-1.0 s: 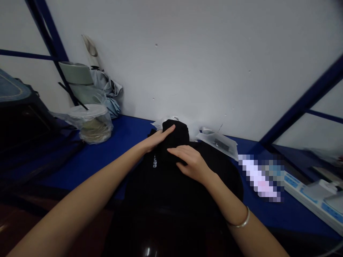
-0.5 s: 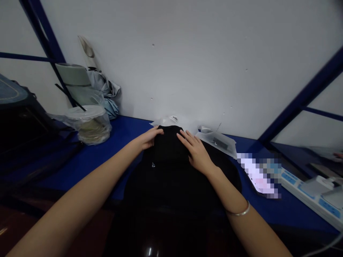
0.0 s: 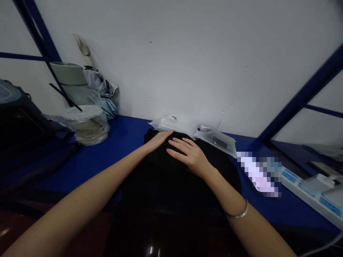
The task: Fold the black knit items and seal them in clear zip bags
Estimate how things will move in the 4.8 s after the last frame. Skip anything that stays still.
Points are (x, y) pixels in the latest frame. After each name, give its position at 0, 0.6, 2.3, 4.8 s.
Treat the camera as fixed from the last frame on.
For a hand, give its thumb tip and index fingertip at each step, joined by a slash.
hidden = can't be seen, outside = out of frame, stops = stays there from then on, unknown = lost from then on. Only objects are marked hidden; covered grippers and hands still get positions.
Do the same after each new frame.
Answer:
black knit item: (168, 148) (167, 154) (178, 141) (173, 144)
clear zip bag with label: (174, 125) (174, 125) (164, 123) (166, 122)
left hand: (173, 131)/(177, 136) (165, 135)/(169, 132) (165, 135)/(167, 135) (163, 137)/(163, 140)
right hand: (178, 156)/(167, 152) (178, 158)/(170, 147) (189, 146)/(187, 131) (186, 149)/(181, 133)

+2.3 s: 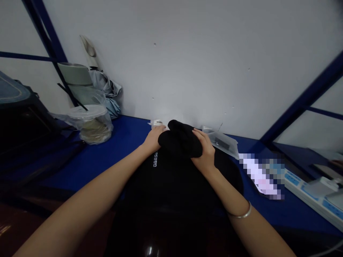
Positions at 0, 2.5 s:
left hand: (168, 135)/(170, 135) (166, 137)/(166, 140)

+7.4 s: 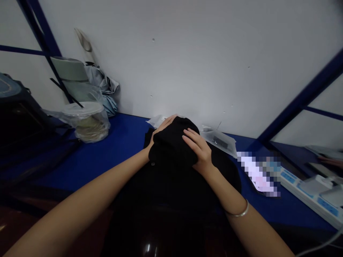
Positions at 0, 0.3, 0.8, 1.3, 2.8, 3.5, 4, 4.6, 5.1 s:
black knit item: (173, 143) (177, 142) (181, 140) (180, 142) (183, 140) stops
clear zip bag with label: (165, 120) (165, 120) (165, 120) (165, 120) (178, 122) (178, 124) stops
right hand: (187, 149)/(181, 137) (189, 145)/(184, 130) (189, 145)/(186, 129) (191, 148)/(181, 134) (189, 148)/(184, 131) (191, 147)/(185, 133) (191, 147)/(186, 132) (192, 147)/(187, 133) (192, 149)/(185, 130)

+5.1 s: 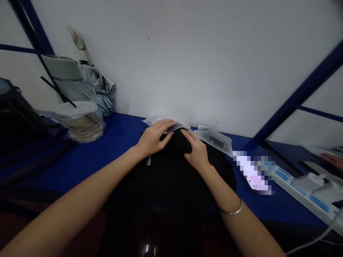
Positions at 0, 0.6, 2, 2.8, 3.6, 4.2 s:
black knit item: (178, 141) (177, 129) (184, 137) (189, 130) (187, 134) (185, 137)
clear zip bag with label: (174, 124) (175, 126) (186, 125) (191, 130) stops
left hand: (172, 134)/(177, 126) (179, 144)/(187, 140) (176, 143)/(174, 151) (185, 155)/(182, 160) (184, 163)/(181, 164) (179, 146)/(172, 157)
right hand: (187, 149)/(180, 130) (185, 150)/(180, 132) (186, 142)/(187, 129) (185, 138)/(192, 125) unknown

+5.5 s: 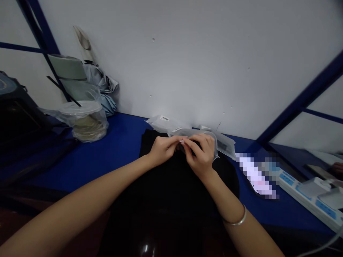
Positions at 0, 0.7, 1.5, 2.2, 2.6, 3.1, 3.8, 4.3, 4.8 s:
black knit item: (182, 147) (183, 144) (186, 142) (187, 143) (185, 141) (181, 147) (183, 140) (183, 144) (181, 143)
clear zip bag with label: (190, 135) (187, 139) (188, 140) (188, 141) (186, 139) (184, 141) stops
left hand: (178, 141)/(188, 138) (179, 138)/(183, 136) (181, 136)/(185, 133) (175, 138)/(184, 136) (179, 136)/(184, 132) (176, 141)/(186, 140) (172, 132)/(175, 133) (179, 139)/(181, 136) (171, 137)/(180, 138)
right hand: (186, 142)/(183, 140) (190, 139)/(187, 137) (195, 139)/(191, 140) (196, 138)/(194, 141) (197, 138)/(193, 136) (188, 142)/(186, 138) (190, 142)/(192, 139) (189, 142)/(187, 146) (190, 141)/(188, 143)

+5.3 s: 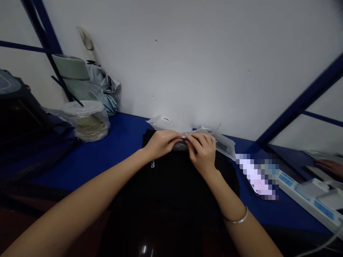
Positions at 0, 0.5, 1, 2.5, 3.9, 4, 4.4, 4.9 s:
left hand: (181, 139)/(184, 137) (180, 139)/(183, 140) (178, 135)/(174, 137) (180, 139)/(182, 139) stops
right hand: (190, 141)/(186, 135) (192, 140)/(189, 139) (193, 139)/(193, 138) (187, 142)/(184, 140) (187, 143)/(184, 139) (187, 143)/(184, 140) (189, 143)/(186, 142) (194, 141)/(192, 140)

